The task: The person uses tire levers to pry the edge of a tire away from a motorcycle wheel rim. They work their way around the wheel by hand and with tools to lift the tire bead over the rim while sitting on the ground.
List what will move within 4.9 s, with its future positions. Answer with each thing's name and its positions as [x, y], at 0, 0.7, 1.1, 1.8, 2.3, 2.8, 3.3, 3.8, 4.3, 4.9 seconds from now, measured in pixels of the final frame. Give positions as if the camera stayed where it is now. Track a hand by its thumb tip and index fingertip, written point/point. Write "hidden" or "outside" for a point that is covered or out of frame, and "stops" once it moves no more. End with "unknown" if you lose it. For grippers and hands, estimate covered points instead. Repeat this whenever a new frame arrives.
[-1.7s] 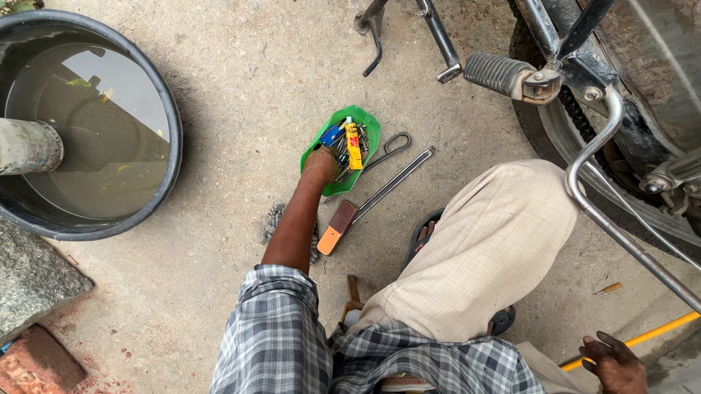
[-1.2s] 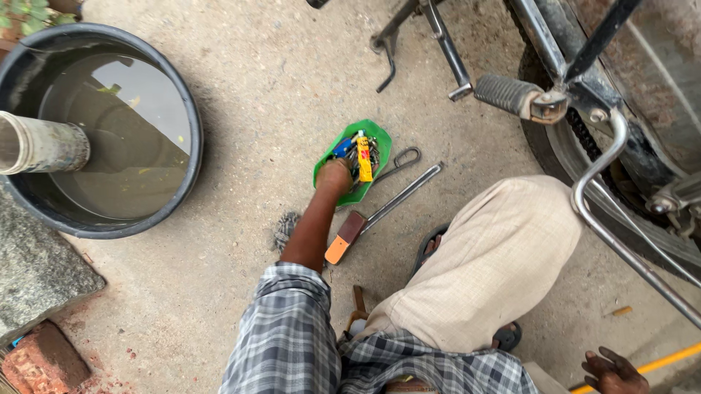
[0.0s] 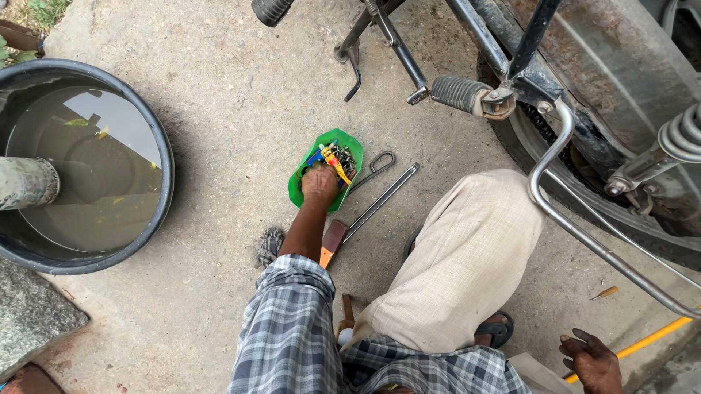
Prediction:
small metal spanner: hidden hidden hidden hidden [455, 233] outside [663, 393] [632, 253] [642, 223] [636, 223]
yellow glue tube: [335, 165] [324, 163] [325, 167] [375, 192] [375, 192] [375, 192] [375, 192] hidden hidden hidden
left hand: [328, 173]/[323, 169] [344, 185]/[342, 175] [340, 188]/[338, 180] [405, 176]/[383, 175] [421, 256]/[440, 237] outside [639, 380]/[633, 376] [625, 223]/[609, 212] [666, 214]/[662, 212] [663, 215]/[665, 212]

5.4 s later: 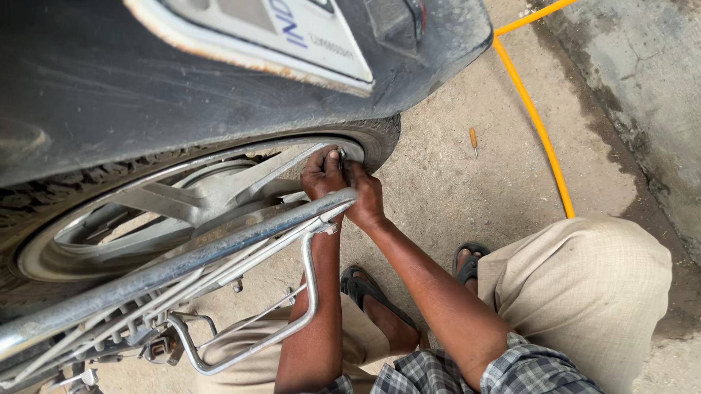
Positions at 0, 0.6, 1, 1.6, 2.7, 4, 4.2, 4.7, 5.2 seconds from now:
small metal spanner: [344, 164] [344, 166] [346, 168] [355, 170] hidden [344, 172] [348, 171] [404, 181] [399, 147]
right hand: [335, 181]/[344, 164] [349, 173]/[353, 176] [361, 173]/[355, 171] [363, 185]/[364, 169] [328, 190]/[322, 184] [349, 195]/[354, 187] [355, 184]/[358, 190] [401, 179]/[399, 177] [402, 152]/[401, 118]

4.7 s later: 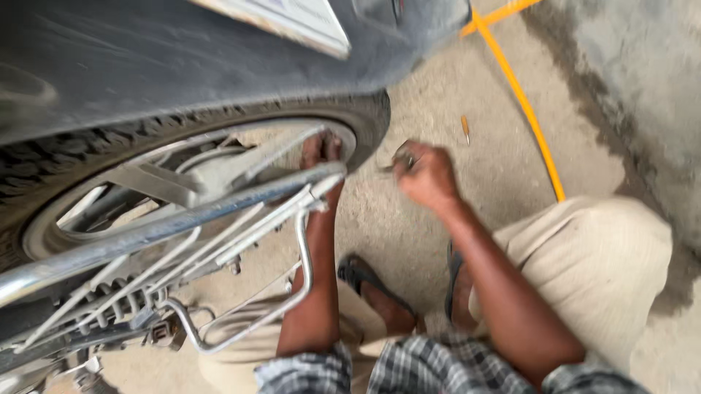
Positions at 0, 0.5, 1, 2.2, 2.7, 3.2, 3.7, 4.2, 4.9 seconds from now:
small metal spanner: [399, 164] [392, 131] [386, 133] [379, 129] stops
left hand: [335, 143]/[330, 140] [330, 140]/[328, 143] [333, 143]/[330, 150] [330, 141]/[329, 148] [329, 141]/[325, 148] [328, 140]/[323, 146] [328, 154]/[321, 138] stops
right hand: [395, 162]/[393, 160] [395, 135]/[393, 102] [392, 134]/[396, 108] [389, 134]/[392, 109] [388, 130]/[397, 113] [387, 130]/[391, 106] stops

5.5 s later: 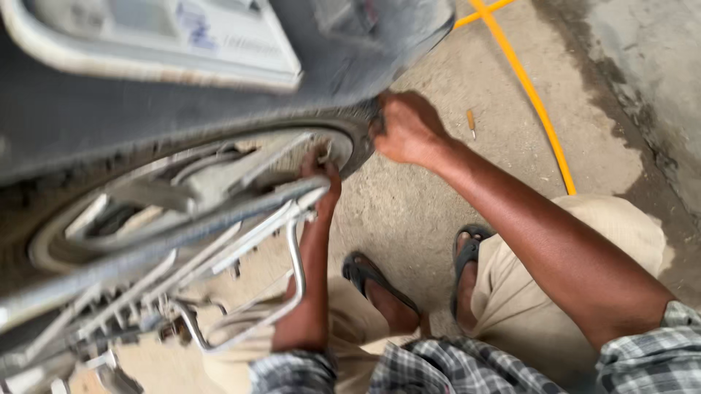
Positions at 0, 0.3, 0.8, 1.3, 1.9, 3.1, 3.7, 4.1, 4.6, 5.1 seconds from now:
small metal spanner: [373, 125] [371, 130] [372, 126] [377, 131] [442, 90] [453, 85] [531, 60] [550, 46] [392, 209] [363, 301]
small valve nut: [323, 152] [325, 153] [323, 151] [325, 148] [312, 149] [319, 152] [420, 202] [444, 156] hidden hidden
left hand: [324, 157]/[318, 138] [330, 159]/[319, 141] [328, 168]/[322, 150] [333, 159]/[324, 144] [313, 145]/[317, 145] [311, 143]/[320, 149] [430, 206]/[428, 204] [450, 159]/[437, 156] [385, 258]/[372, 243] [306, 355]/[308, 344]
right hand: [380, 131]/[387, 114] [380, 132]/[385, 109] [377, 128]/[383, 110] [381, 132]/[386, 106] [445, 89]/[426, 66] [453, 82]/[440, 55] [523, 75]/[525, 51] [544, 72]/[543, 53] [409, 188]/[404, 185] [413, 245]/[420, 243]

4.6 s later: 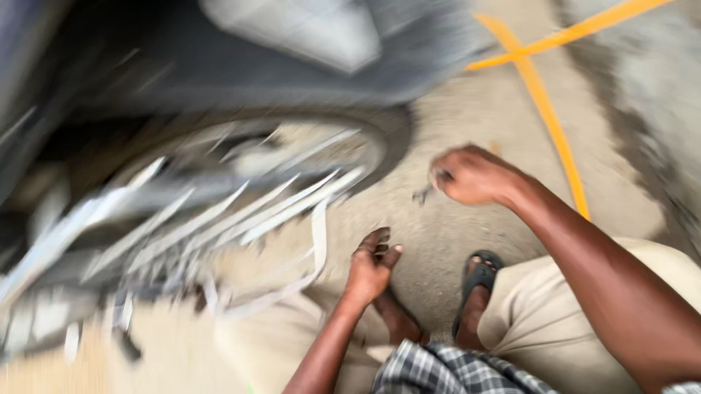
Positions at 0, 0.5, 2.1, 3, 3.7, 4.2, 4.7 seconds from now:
small metal spanner: [432, 187] [430, 227] [553, 201] stops
pair of steel tire levers: hidden hidden [292, 324] [306, 302] [329, 303] [319, 324] outside
orange and brown rasp block: hidden hidden [297, 370] outside stops
left hand: [398, 245]/[387, 230] [305, 318]/[308, 309] [312, 369]/[294, 366] [319, 349]/[297, 342] [333, 347]/[331, 337] [318, 361]/[321, 357] outside
right hand: [441, 181]/[435, 178] [425, 242]/[431, 241] unknown

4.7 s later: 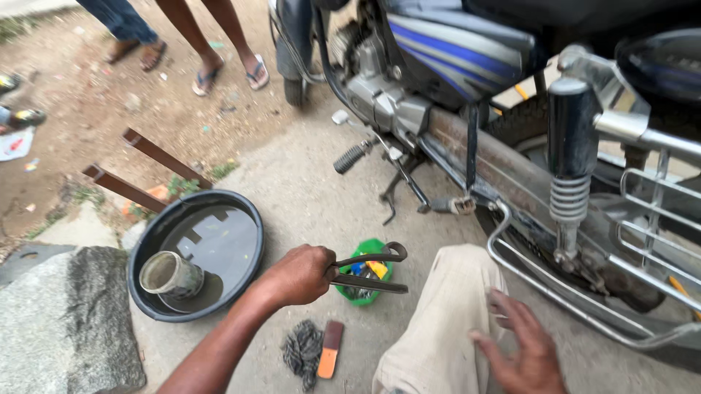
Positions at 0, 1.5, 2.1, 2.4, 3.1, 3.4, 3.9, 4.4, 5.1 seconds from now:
pair of steel tire levers: [353, 274] outside outside stops
left hand: [335, 273]/[328, 276] [499, 293]/[496, 293] [660, 382]/[677, 391] outside outside outside outside outside outside
right hand: [479, 337]/[497, 296] outside outside outside outside outside outside outside outside

